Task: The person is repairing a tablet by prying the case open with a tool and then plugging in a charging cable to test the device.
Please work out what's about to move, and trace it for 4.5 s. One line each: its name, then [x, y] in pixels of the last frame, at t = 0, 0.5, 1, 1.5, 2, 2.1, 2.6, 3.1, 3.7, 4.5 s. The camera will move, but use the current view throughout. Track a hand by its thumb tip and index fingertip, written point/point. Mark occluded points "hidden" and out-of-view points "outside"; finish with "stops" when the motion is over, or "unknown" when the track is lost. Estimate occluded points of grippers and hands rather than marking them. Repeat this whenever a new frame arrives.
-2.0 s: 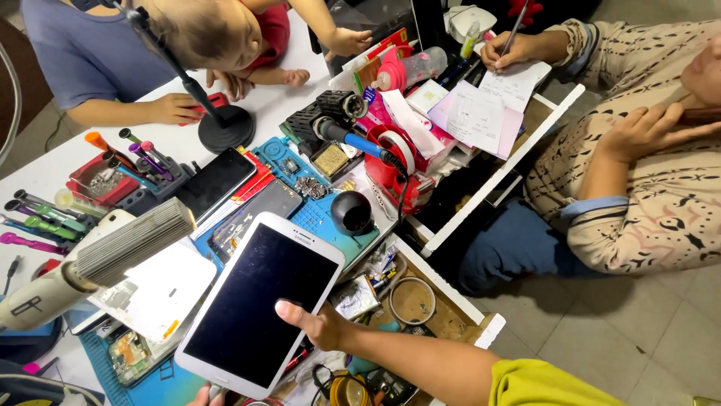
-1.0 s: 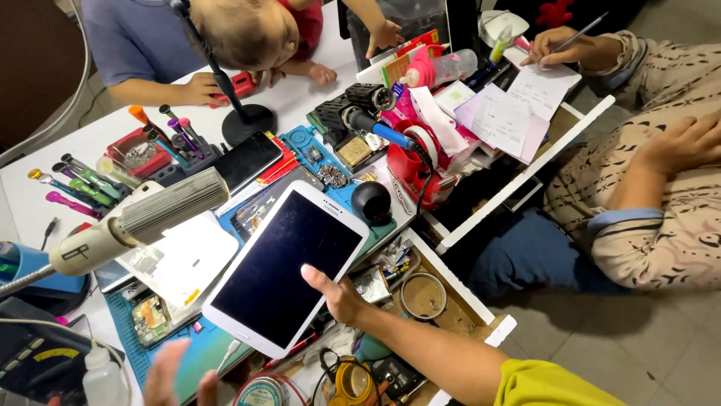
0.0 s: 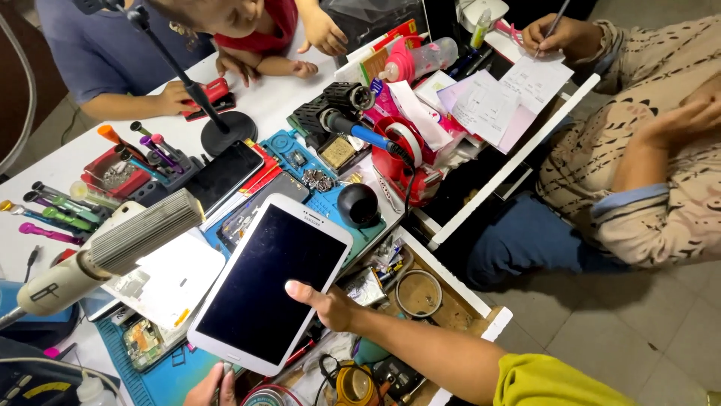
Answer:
white Samsung tablet: [272, 283] [272, 280] [276, 285] [269, 277] [278, 276] [279, 275] [280, 271] [296, 256] [335, 234] [291, 262]
white charging cable: [222, 381] [226, 377] hidden hidden hidden hidden outside outside outside outside
left hand: [231, 374]/[223, 364] [241, 371]/[204, 357] [266, 374]/[283, 378] [269, 364]/[283, 388] [272, 364]/[285, 385] [272, 363]/[285, 384] [271, 361]/[282, 387] [258, 362]/[262, 357] [253, 365]/[245, 362] [231, 385]/[220, 382]
right hand: [293, 288]/[287, 283] [291, 285]/[288, 283] [294, 282]/[287, 272] [286, 272]/[307, 284] [294, 270]/[297, 287] [294, 270]/[296, 279] [290, 273]/[307, 291] [309, 270]/[317, 241] [365, 259]/[358, 242] [318, 272]/[292, 262]

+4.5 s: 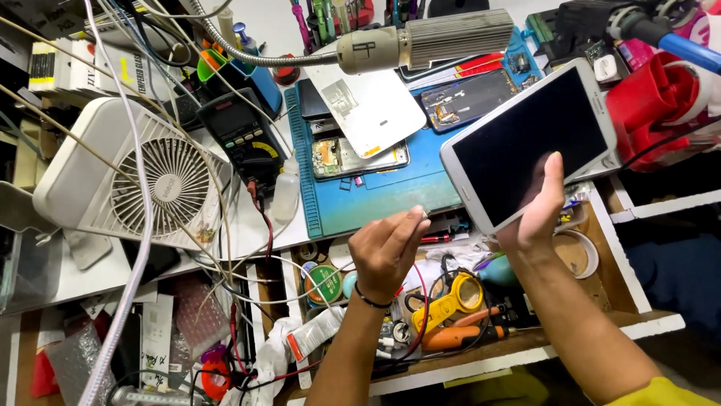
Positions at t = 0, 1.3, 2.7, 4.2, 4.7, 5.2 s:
white Samsung tablet: [528, 145] [493, 165] [498, 140] [508, 154] stops
left hand: [426, 221]/[424, 212] [432, 226]/[435, 218] [431, 224]/[430, 218] [429, 221]/[427, 237] stops
right hand: [556, 166]/[525, 146] [515, 171]/[483, 156] [513, 158]/[501, 134] [513, 182]/[510, 157] stops

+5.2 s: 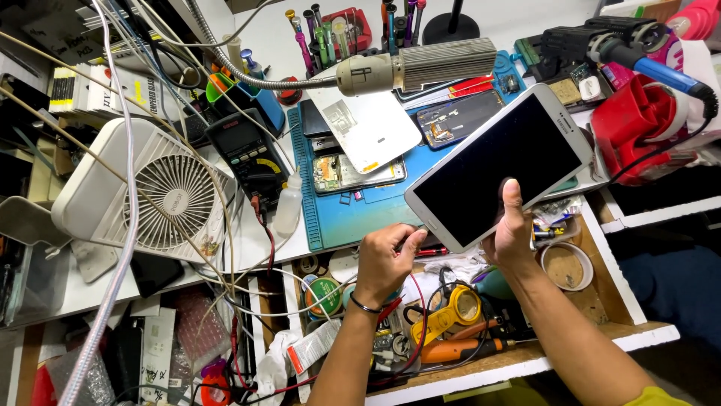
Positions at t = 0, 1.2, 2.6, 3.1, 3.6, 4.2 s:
white charging cable: [319, 300] [323, 303] [366, 269] [334, 272] [331, 276] [328, 277]
left hand: [424, 231]/[421, 246] [418, 230]/[417, 244] [151, 284]/[97, 276] [440, 218]/[425, 225] [434, 223]/[425, 236] [434, 223]/[424, 235]
right hand: [502, 193]/[494, 172] [506, 190]/[509, 169] [507, 178]/[485, 174] [523, 174]/[517, 161] [510, 173]/[490, 168] [508, 174]/[522, 206]

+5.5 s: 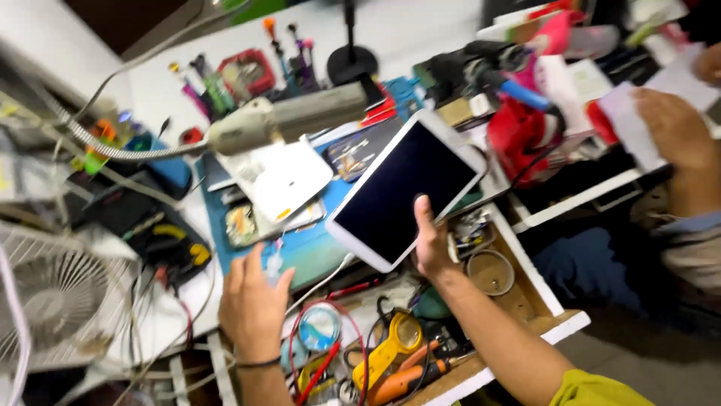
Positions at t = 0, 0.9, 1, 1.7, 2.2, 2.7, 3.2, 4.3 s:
white Samsung tablet: [406, 189] [418, 182] [418, 180] [415, 178] [423, 180] [408, 194] stops
white charging cable: [315, 288] [315, 288] [315, 288] [315, 288] [315, 288] [265, 345] [264, 350] [261, 352]
translucent plastic squeeze bottle: hidden [127, 350] [140, 345] [159, 288] [176, 291] stops
left hand: [294, 270]/[264, 245] [133, 338]/[79, 348] [144, 336]/[94, 344] [178, 280]/[139, 278] [225, 278]/[181, 277] [357, 266]/[353, 269] [358, 263]/[360, 276] [360, 265]/[362, 278]
right hand: [427, 198]/[423, 181] [441, 206]/[424, 196] [442, 207]/[428, 195] [432, 201]/[426, 180] [444, 204]/[438, 185] [426, 208]/[430, 192] [417, 202]/[409, 213] [416, 206]/[437, 232]

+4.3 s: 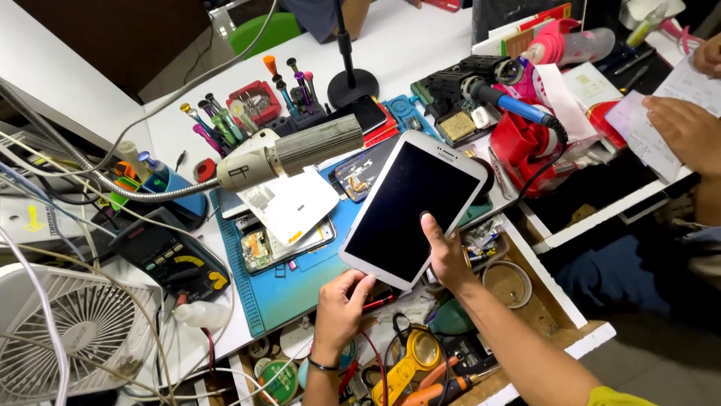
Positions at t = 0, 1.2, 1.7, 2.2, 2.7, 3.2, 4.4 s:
white Samsung tablet: [412, 210] [387, 234] [361, 236] [379, 231] [386, 231] [356, 403] [226, 359]
white charging cable: [282, 368] [300, 362] [300, 362] hidden hidden hidden hidden
left hand: [373, 278]/[376, 291] [410, 296]/[358, 239] [397, 315]/[347, 239] [401, 292]/[355, 240] [281, 285]/[266, 266] outside/[256, 333] [219, 358]/[229, 354]
right hand: [423, 217]/[447, 241] [401, 248]/[397, 237] [438, 259]/[379, 268] [395, 251]/[380, 241] [405, 260]/[394, 253] [353, 401]/[328, 388] [415, 204]/[405, 195]

